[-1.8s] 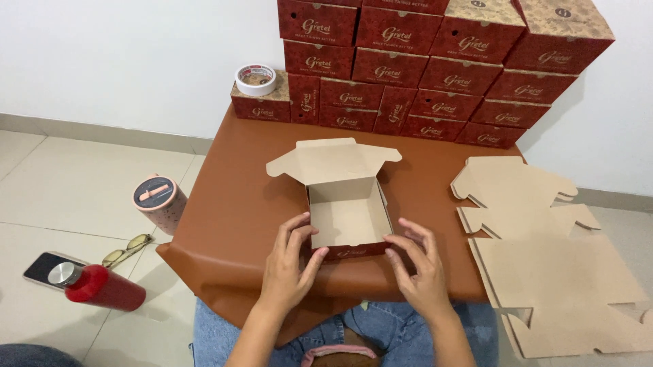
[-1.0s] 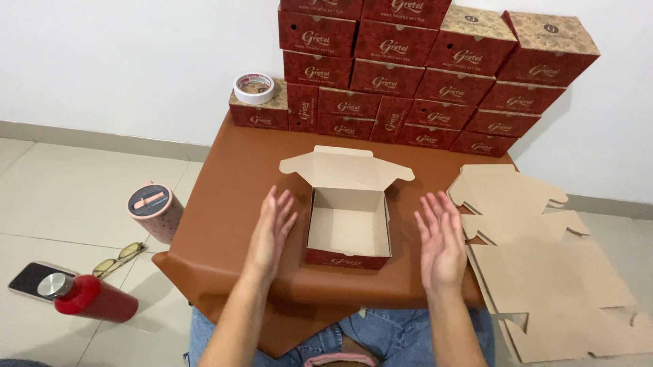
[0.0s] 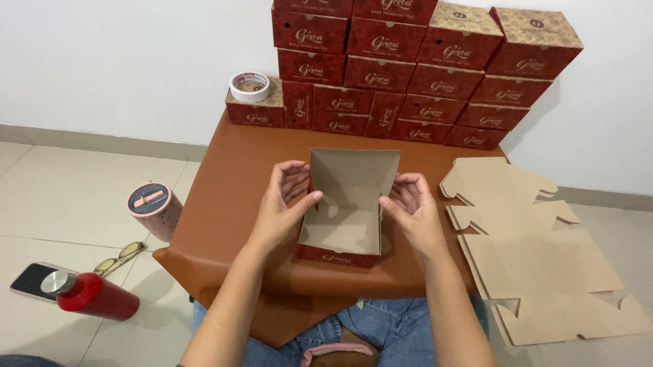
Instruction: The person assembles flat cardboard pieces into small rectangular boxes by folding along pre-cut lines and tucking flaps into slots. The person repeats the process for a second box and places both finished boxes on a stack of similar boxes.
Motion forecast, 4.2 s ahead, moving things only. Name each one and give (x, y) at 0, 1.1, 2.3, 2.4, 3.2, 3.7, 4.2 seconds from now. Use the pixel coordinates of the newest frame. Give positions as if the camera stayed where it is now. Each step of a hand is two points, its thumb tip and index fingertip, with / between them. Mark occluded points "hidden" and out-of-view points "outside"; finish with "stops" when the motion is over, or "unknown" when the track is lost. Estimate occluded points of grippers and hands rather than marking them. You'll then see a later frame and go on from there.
red and tan patterned cardboard box: (347, 214) (341, 225) (350, 227) (351, 226) (356, 223) (357, 226) (352, 225)
left hand: (323, 196)/(303, 165) (305, 206)/(318, 192) (316, 205)/(324, 187) (316, 206)/(324, 189) (322, 221)/(317, 187) (322, 253)/(334, 213) (332, 248)/(339, 231)
right hand: (378, 201)/(396, 182) (393, 218)/(379, 199) (399, 216)/(388, 199) (399, 215)/(388, 198) (408, 221)/(395, 204) (402, 233)/(389, 216) (394, 245)/(382, 230)

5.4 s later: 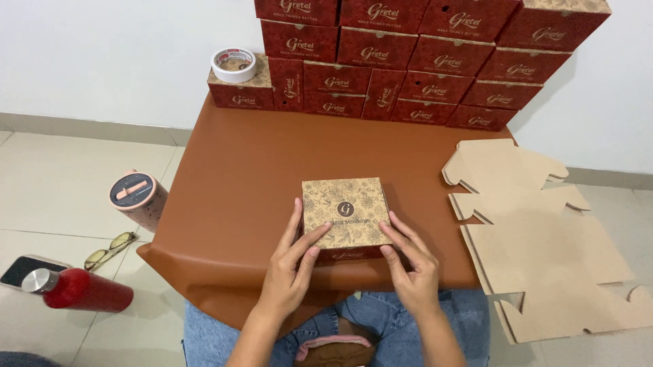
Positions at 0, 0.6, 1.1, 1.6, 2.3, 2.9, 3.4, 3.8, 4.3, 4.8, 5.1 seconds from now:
red and tan patterned cardboard box: (346, 217) (346, 214) (346, 215) (346, 211) (469, 56) outside outside outside outside outside hidden
left hand: (318, 247)/(330, 228) (317, 236)/(302, 198) (317, 236)/(301, 197) (312, 255)/(297, 211) (433, 78)/(441, 8) outside outside (430, 18)/outside (352, 215)/(349, 187) (348, 220)/(349, 195) (351, 223)/(351, 199)
right hand: (381, 247)/(382, 226) (372, 233)/(385, 197) (372, 233)/(380, 200) (382, 249)/(397, 206) (516, 87)/(537, 38) outside outside outside (361, 231)/(365, 203) (354, 232)/(356, 204) (357, 233)/(359, 204)

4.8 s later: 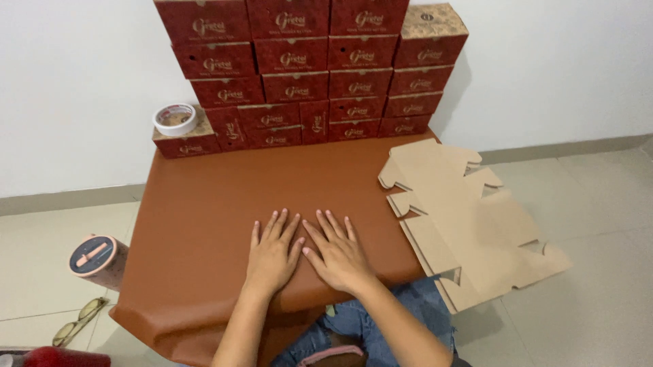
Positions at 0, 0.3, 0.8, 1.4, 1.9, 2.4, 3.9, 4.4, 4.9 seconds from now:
flat die-cut cardboard box blank: (464, 214) (464, 214) (467, 211) (468, 208) (461, 206) (472, 208) (300, 225) stops
left hand: (301, 241)/(299, 218) (303, 243)/(301, 221) (402, 243)/(409, 231) (407, 254)/(417, 230) (403, 255)/(426, 232) (410, 262)/(420, 248) (254, 273)/(245, 272) (258, 295)/(267, 259) (292, 314)/(275, 265)
right hand: (307, 251)/(305, 224) (309, 252)/(307, 224) (425, 246)/(441, 229) (446, 241)/(444, 244) (440, 245)/(439, 245) (469, 222)/(469, 225) (333, 262)/(328, 242) (284, 311)/(293, 270) (316, 293)/(322, 257)

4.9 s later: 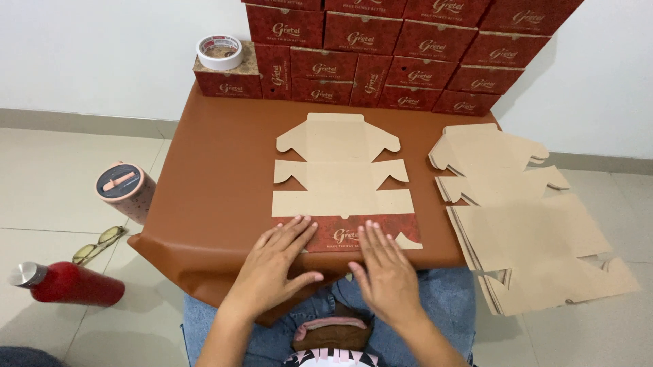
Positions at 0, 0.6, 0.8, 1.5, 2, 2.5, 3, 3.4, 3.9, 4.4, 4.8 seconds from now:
flat die-cut cardboard box blank: (343, 186) (342, 185) (339, 185) (337, 194) (332, 196) (328, 196) (329, 191) (336, 194) (341, 156) (327, 218) (326, 194)
left hand: (325, 276)/(314, 224) (337, 267)/(329, 214) (296, 263)/(300, 213) (282, 200)/(267, 199) (282, 204)/(295, 188) (279, 204)/(284, 185) (331, 213)/(333, 185) (310, 196)/(280, 149) (294, 152)/(288, 142) (266, 244)/(286, 229) (287, 193)/(267, 182)
right hand: (351, 260)/(362, 225) (348, 262)/(350, 224) (369, 267)/(379, 220) (391, 208)/(405, 186) (334, 236)/(347, 205) (318, 237)/(327, 202) (334, 204)/(336, 179) (372, 199)/(383, 158) (388, 166)/(389, 143) (402, 246)/(373, 230) (374, 191)/(384, 184)

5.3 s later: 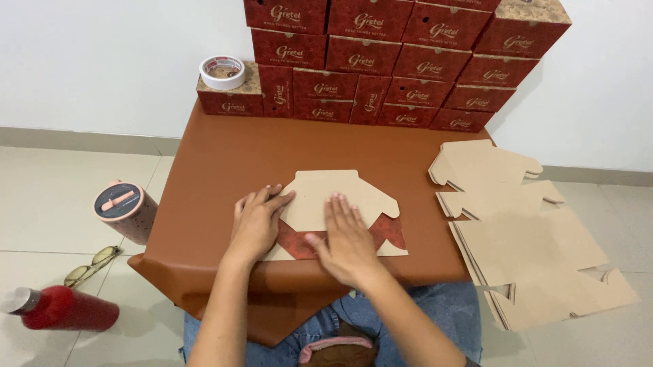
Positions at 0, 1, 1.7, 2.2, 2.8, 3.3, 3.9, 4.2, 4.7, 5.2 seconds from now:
flat die-cut cardboard box blank: (329, 216) (331, 210) (305, 206) (329, 213) (329, 214) (328, 214) (321, 215) stops
left hand: (282, 208)/(294, 198) (304, 175)/(294, 168) (208, 175)/(200, 177) (260, 211)/(259, 192) (292, 219)/(285, 185) (295, 204)/(292, 173) (282, 186)/(288, 164) (266, 208)/(269, 180) (270, 199)/(273, 176) (283, 191)/(285, 166)
right hand: (308, 232)/(328, 203) (350, 253)/(353, 230) (392, 221)/(375, 216) (329, 292)/(333, 252) (332, 277)/(336, 245) (307, 251)/(308, 214) stops

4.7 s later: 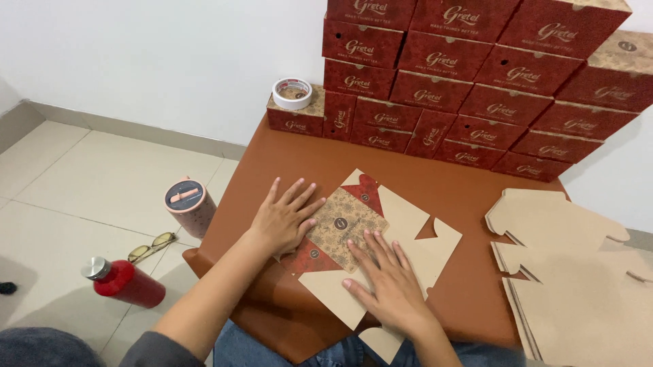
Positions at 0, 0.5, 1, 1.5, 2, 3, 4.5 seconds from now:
flat die-cut cardboard box blank: (362, 250) (362, 251) (363, 248) (375, 249) (350, 243) (356, 231) (363, 233)
left hand: (314, 221)/(321, 198) (328, 214)/(334, 189) (318, 279)/(293, 215) (339, 261)/(316, 234) (256, 248)/(254, 247) (359, 301)/(358, 251) (373, 267)/(374, 252)
right hand: (345, 280)/(352, 243) (345, 281)/(352, 244) (355, 322)/(363, 262) (439, 325)/(415, 291) (435, 313)/(439, 284) (412, 253)/(428, 228) (451, 278)/(470, 246)

